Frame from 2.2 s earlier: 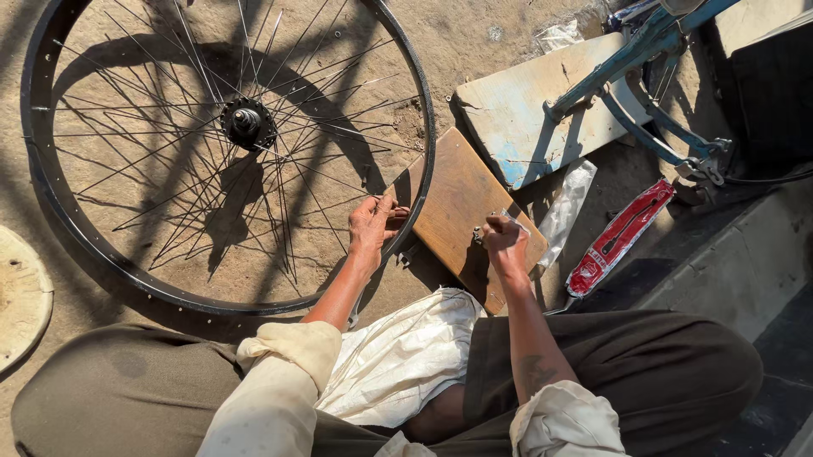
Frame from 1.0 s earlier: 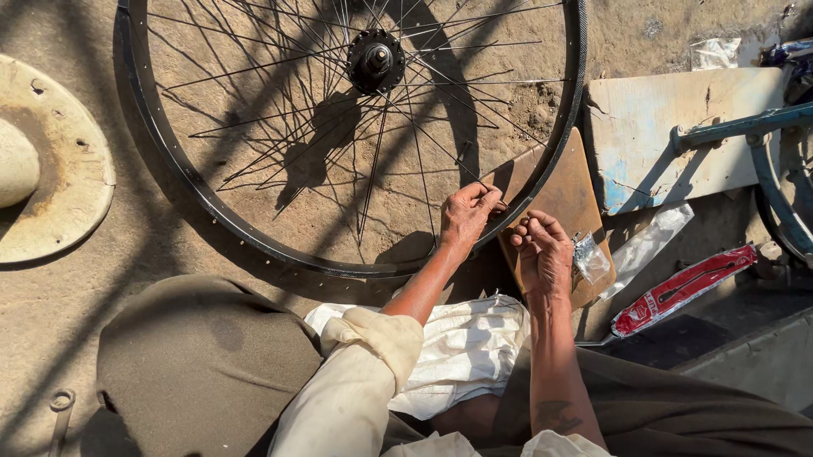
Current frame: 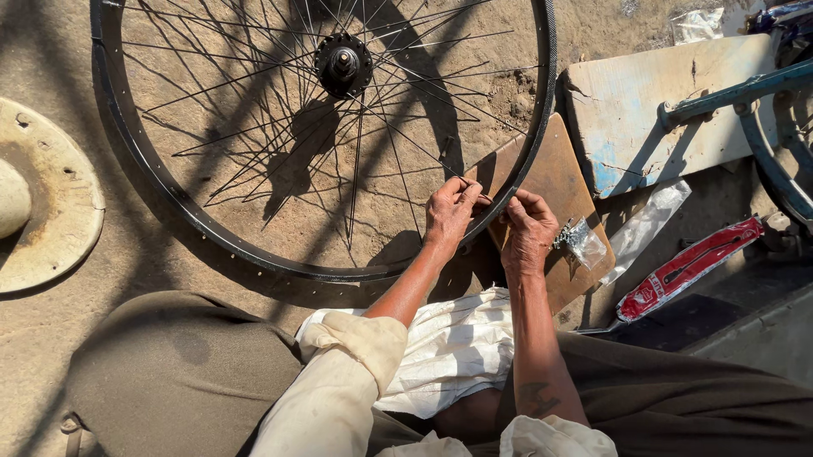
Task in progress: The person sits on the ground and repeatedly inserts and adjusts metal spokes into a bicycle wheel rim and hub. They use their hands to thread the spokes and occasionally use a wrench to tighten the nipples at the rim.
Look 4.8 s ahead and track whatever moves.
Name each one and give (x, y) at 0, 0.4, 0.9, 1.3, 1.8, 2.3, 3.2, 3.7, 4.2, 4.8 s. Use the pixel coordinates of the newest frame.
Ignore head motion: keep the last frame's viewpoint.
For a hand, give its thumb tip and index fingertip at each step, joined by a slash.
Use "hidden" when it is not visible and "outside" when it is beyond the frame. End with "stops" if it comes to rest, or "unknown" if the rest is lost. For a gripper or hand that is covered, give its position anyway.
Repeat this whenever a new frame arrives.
black spoked bicycle wheel: (334, 66) (332, 64) (329, 64) (316, 61) (309, 56) stops
left hand: (478, 186)/(480, 191) (477, 183)/(479, 187) (476, 181)/(478, 185) (465, 181)/(464, 184) (454, 178)/(445, 168) (444, 179)/(433, 179) (456, 179)/(449, 179) (453, 176)/(449, 179) (454, 174)/(447, 178) (460, 173)/(454, 176)
right hand: (512, 198)/(514, 192) (498, 203)/(499, 200) (498, 201)/(500, 197) (487, 197)/(489, 196) (471, 191)/(474, 189) (467, 190)/(470, 189) (461, 185)/(463, 187) (455, 183)/(459, 182) (455, 183)/(458, 184) (464, 178)/(466, 179)

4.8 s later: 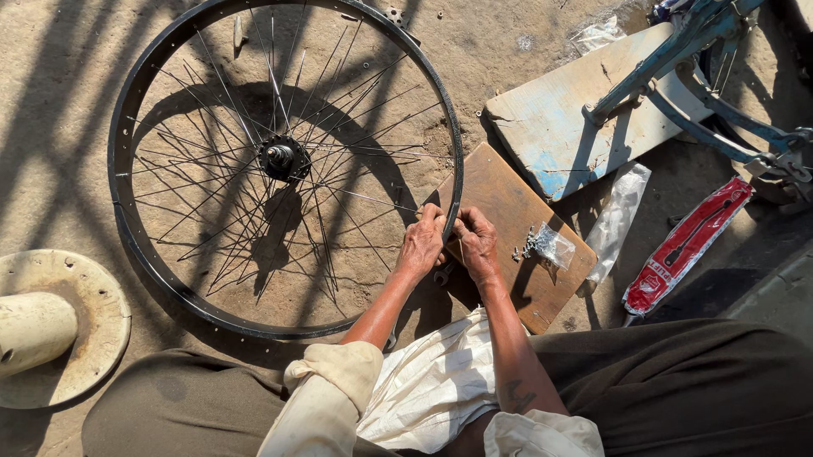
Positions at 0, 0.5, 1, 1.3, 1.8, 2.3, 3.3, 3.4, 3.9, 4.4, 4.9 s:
black spoked bicycle wheel: (285, 160) (285, 161) (282, 164) (283, 163) (283, 162) (286, 163) (292, 161) (290, 160) (271, 161) (268, 155) (278, 150)
left hand: (443, 217)/(440, 221) (443, 215)/(443, 218) (442, 214)/(439, 218) (442, 210)/(439, 219) (444, 208)/(439, 216) (443, 203)/(438, 212) (444, 191)/(442, 192) (443, 190)/(441, 192) (426, 194)/(426, 192) (407, 195)/(401, 183) (358, 203)/(356, 201)
right hand: (451, 220)/(453, 221) (451, 223)/(454, 219) (448, 219)/(449, 218) (449, 221)/(451, 218) (448, 220)/(451, 215) (448, 220)/(451, 212) (511, 232)/(513, 229) (510, 226)/(515, 224) (472, 229)/(465, 222) (431, 227)/(427, 219) (435, 216)/(432, 211)

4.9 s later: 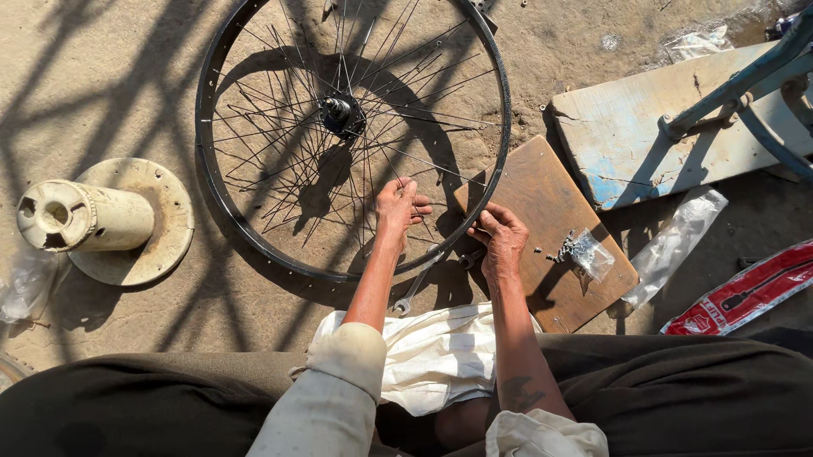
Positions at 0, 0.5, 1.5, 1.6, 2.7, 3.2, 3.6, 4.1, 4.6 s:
black spoked bicycle wheel: (348, 119) (363, 120) (375, 120) (376, 119) (383, 121) (381, 118) (381, 117) (352, 118) (314, 100)
small metal spoke nipple: hidden hidden hidden hidden hidden hidden hidden (509, 197) (425, 176)
left hand: (411, 184)/(410, 182) (469, 179)/(473, 190) (519, 167)/(513, 176) (524, 167)/(517, 176) (546, 170)/(537, 181) (542, 170)/(534, 180) (541, 166)/(532, 176) (480, 169)/(471, 177) (391, 135)/(390, 146)
right hand: (483, 211)/(481, 205) (524, 183)/(520, 178) (561, 162)/(562, 156) (560, 171)/(561, 164) (560, 201)/(563, 192) (554, 201)/(557, 195) (555, 198)/(558, 191) (515, 202)/(516, 198) (430, 182)/(431, 176)

